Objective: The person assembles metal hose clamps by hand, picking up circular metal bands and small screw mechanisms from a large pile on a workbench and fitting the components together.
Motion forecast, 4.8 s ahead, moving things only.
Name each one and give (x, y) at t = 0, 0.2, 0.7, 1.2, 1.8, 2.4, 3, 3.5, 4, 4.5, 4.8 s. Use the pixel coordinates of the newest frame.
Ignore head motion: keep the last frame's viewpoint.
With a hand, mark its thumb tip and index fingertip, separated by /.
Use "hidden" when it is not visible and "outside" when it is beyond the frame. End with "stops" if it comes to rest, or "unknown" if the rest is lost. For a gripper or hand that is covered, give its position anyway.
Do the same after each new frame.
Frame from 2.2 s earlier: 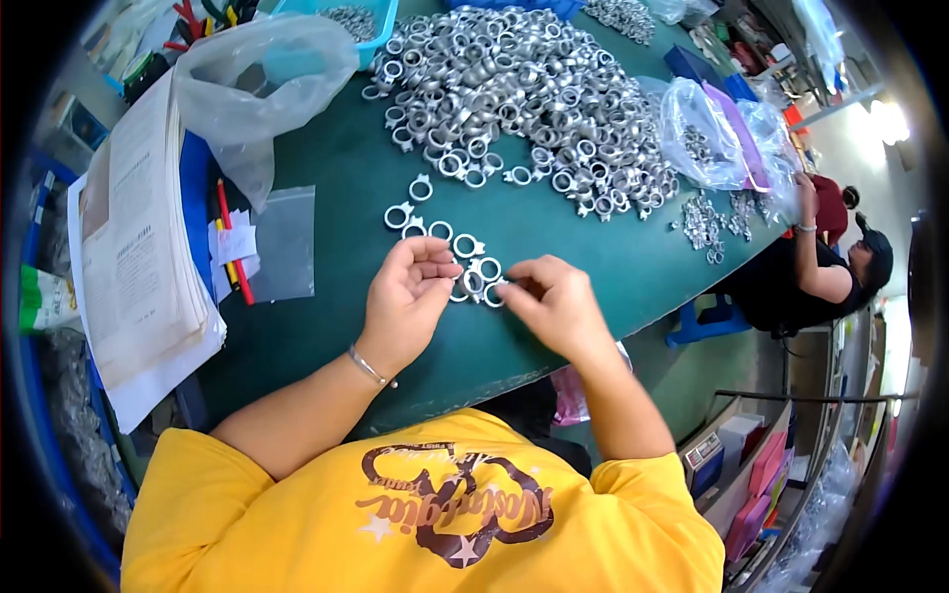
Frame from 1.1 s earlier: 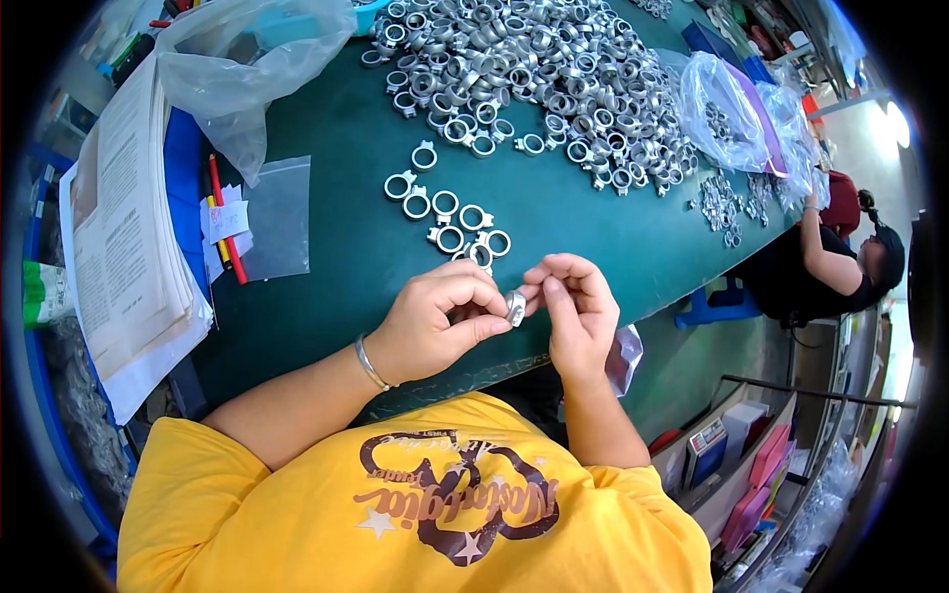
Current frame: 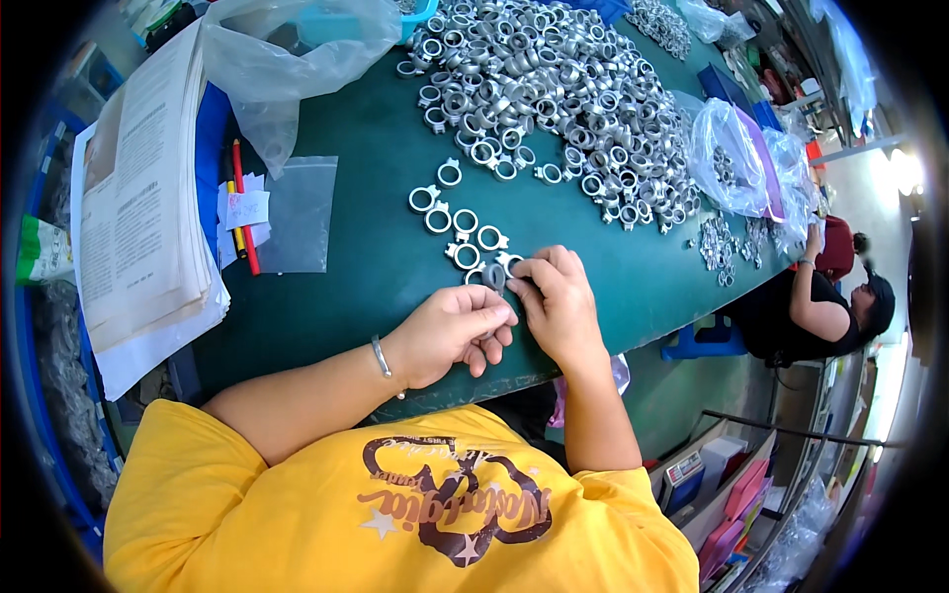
metal clamp ring: (513, 265) (529, 282) (524, 311) (542, 306) hidden hidden hidden hidden hidden hidden hidden
metal clamp ring: (489, 237) (489, 237) (489, 237) (489, 237) (501, 242) (517, 294) (520, 300) (466, 287) hidden hidden hidden
metal clamp ring: (494, 276) (494, 276) (494, 276) (494, 276) (494, 276) (494, 276) (494, 276) (494, 276) (521, 296) stops
handful of metal clamp rings: hidden hidden hidden hidden hidden (467, 312) (467, 313) (464, 292) (463, 298) (468, 313) (464, 309)
left hand: (503, 308)/(514, 321) (509, 312)/(511, 313) (513, 326)/(513, 321) (509, 318)/(510, 320) (513, 319)/(513, 323) (507, 320)/(507, 308) (507, 314)/(507, 304) (468, 259)/(489, 257) (505, 305)/(501, 293) (508, 324)/(508, 310) (507, 322)/(506, 309)
right hand: (522, 281)/(524, 268) (529, 299)/(536, 294) (529, 317)/(535, 307) (543, 328)/(559, 300) (511, 256)/(510, 246) (531, 297)/(528, 274) (515, 317)/(528, 287) (521, 307)/(531, 295) (511, 311)/(518, 300) (525, 314)/(544, 280) (516, 322)/(547, 285)

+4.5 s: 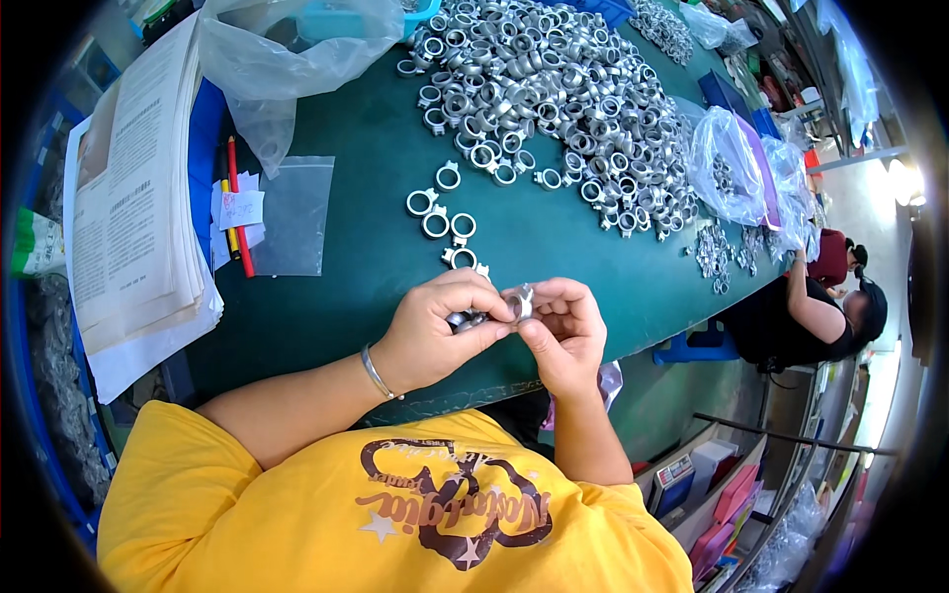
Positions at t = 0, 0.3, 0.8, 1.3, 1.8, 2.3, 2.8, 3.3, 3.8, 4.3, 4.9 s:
metal clamp ring: (519, 302) (519, 308) (489, 308) hidden hidden hidden hidden hidden hidden hidden hidden
metal clamp ring: (482, 271) (482, 271) (488, 277) (493, 282) (511, 297) (513, 309) (421, 282) hidden hidden hidden hidden
metal clamp ring: (463, 259) (463, 259) (463, 259) (463, 259) (463, 259) (463, 259) (463, 259) (490, 273) (500, 287) (501, 301) (481, 314)
handful of metal clamp rings: (464, 319) (461, 315) (462, 320) (449, 292) (460, 308) (464, 315) (422, 279) (439, 295) (454, 298) (457, 308) (464, 327)
left hand: (505, 330)/(505, 317) (504, 329)/(502, 316) (479, 283)/(496, 292) (468, 269)/(467, 271) (499, 320)/(498, 305) (496, 322)/(497, 305) (428, 232)/(434, 240) (472, 271)/(473, 269) (488, 307)/(487, 296) (487, 317)/(487, 304) (487, 290)/(507, 294)
right hand: (521, 321)/(542, 286) (512, 329)/(545, 293) (501, 329)/(523, 315) (496, 302)/(503, 294) (518, 303)/(524, 294) (531, 303)/(515, 285) (505, 281)/(507, 267) (494, 291)/(496, 287) (521, 284)/(518, 277) (510, 297)/(505, 278) (524, 277)/(516, 263)

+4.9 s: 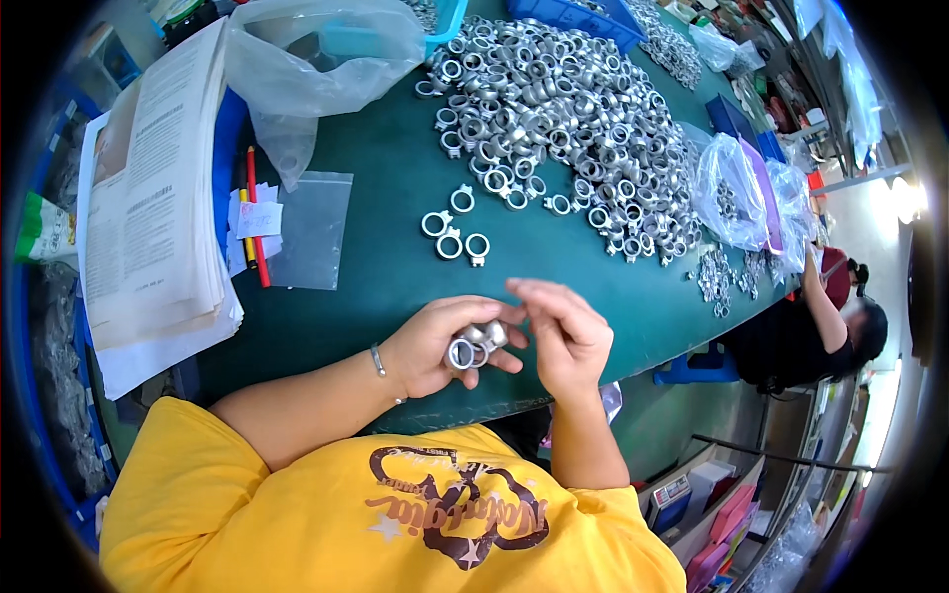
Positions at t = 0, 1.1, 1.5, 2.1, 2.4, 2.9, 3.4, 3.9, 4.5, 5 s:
metal clamp ring: (476, 246) (516, 308) (516, 311) (514, 315) (520, 314) (518, 317) stops
handful of metal clamp rings: (473, 345) (467, 329) stops
left hand: (497, 311)/(516, 315) (502, 332)/(505, 322) stops
right hand: (533, 299)/(526, 286) (518, 325)/(528, 289) (513, 334)/(542, 295) (511, 334)/(538, 302) (512, 330)/(541, 304) (510, 329)/(527, 305) (510, 337)/(526, 318) (507, 339)/(527, 322) (511, 334)/(525, 318) (514, 324)/(518, 309)

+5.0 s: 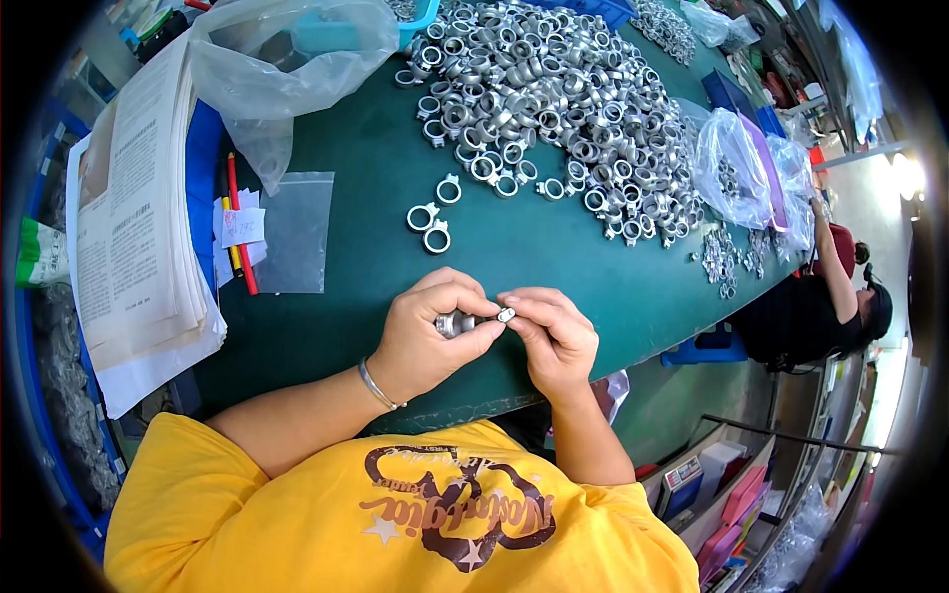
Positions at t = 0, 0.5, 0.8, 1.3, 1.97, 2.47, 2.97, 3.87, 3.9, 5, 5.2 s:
metal clamp ring: (506, 314) (542, 296) (547, 294) hidden hidden hidden hidden hidden hidden hidden hidden
metal clamp ring: (436, 239) (436, 239) (436, 239) (453, 243) (497, 292) (504, 298) (518, 236) hidden hidden hidden hidden
metal clamp ring: (448, 190) (448, 190) (448, 190) (448, 190) (448, 190) (448, 190) (448, 190) (484, 276) (484, 276) (558, 281) hidden
handful of metal clamp rings: (454, 323) (444, 310) (458, 320) (483, 344) (453, 312) (455, 311) (446, 301) (442, 299) (442, 300) (443, 300) (461, 313)
left hand: (495, 326)/(490, 313) (488, 314)/(483, 311) (502, 332)/(497, 332) (519, 356)/(511, 351) (493, 314)/(492, 305) (492, 316)/(487, 299) (486, 302)/(478, 294) (485, 300)/(483, 291) (484, 301)/(483, 292) (483, 309)/(467, 292) (494, 317)/(482, 303)
right hand: (509, 317)/(512, 302) (547, 293)/(523, 277) (553, 299)/(522, 292) (465, 238)/(468, 233) (511, 280)/(505, 266) (520, 304)/(509, 278) (547, 227)/(533, 212) (499, 292)/(496, 284) (501, 290)/(497, 282) (576, 280)/(566, 246) (484, 223)/(480, 223)

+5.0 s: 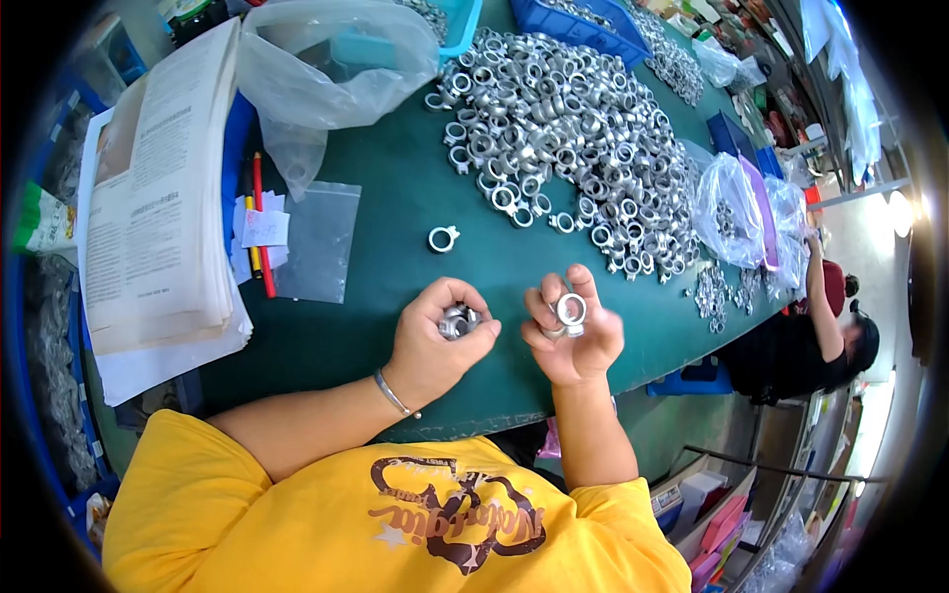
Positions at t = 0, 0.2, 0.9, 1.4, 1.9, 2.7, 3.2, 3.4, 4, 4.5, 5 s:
metal clamp ring: (440, 239) (440, 239) (511, 300) (517, 320) (526, 330) hidden hidden hidden hidden hidden hidden
handful of metal clamp rings: (458, 320) (474, 333) (464, 325) (468, 336) (472, 352) (623, 415) hidden hidden hidden hidden hidden
left hand: (495, 331)/(482, 314) (504, 339)/(494, 325) (504, 327)/(499, 318) (506, 340)/(507, 329) (501, 344)/(506, 331) (489, 341)/(493, 330) (483, 327)/(487, 318) (488, 328)/(495, 319) (484, 313)/(490, 303) (472, 313)/(478, 276) (504, 365)/(511, 349)
right hand: (584, 310)/(578, 278) (501, 251)/(497, 250) (513, 295)/(510, 286) (549, 296)/(533, 296) (540, 335)/(530, 322) (645, 405)/(640, 396) (625, 411)/(611, 408) (679, 343)/(682, 337) (486, 221)/(488, 187) (525, 334)/(522, 314) (571, 317)/(585, 312)

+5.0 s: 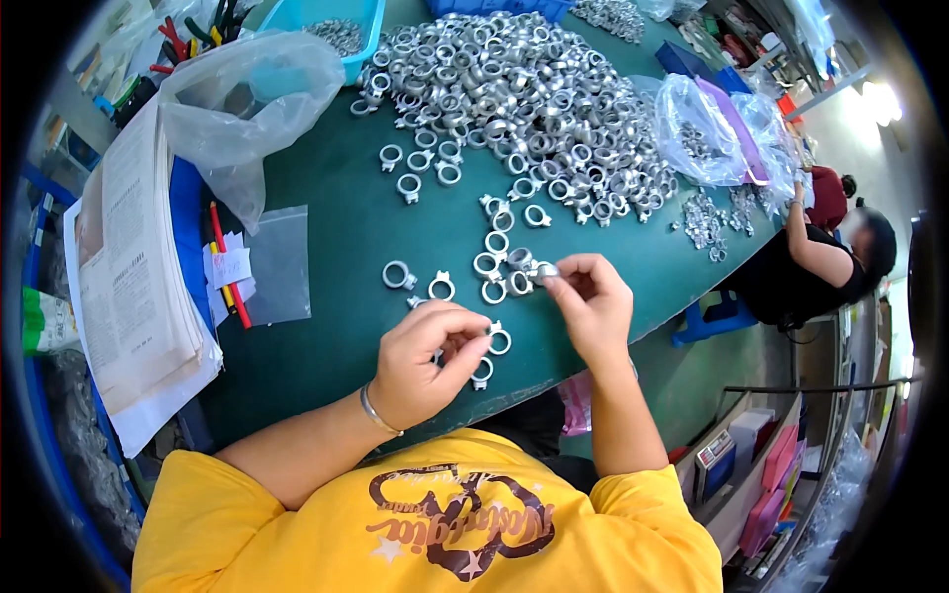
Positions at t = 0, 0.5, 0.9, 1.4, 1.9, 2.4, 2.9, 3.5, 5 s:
metal clamp ring: (546, 273) (501, 329) (502, 334) (520, 333) (438, 310) (463, 348) (457, 346) stops
left hand: (478, 341)/(478, 323) (491, 350)/(489, 335) (491, 349)/(492, 341) (490, 346)/(493, 333) (458, 318)/(464, 306) (499, 355)/(497, 349) (495, 350)/(492, 344) (490, 342)/(491, 333) (494, 349)/(491, 323)
right hand: (548, 279)/(561, 270) (501, 345)/(511, 334) (529, 319)/(514, 314) (526, 349)/(532, 315) (513, 340)/(521, 330) (513, 340)/(509, 326) (504, 354)/(511, 314) (505, 352)/(515, 313) (498, 352)/(508, 337)

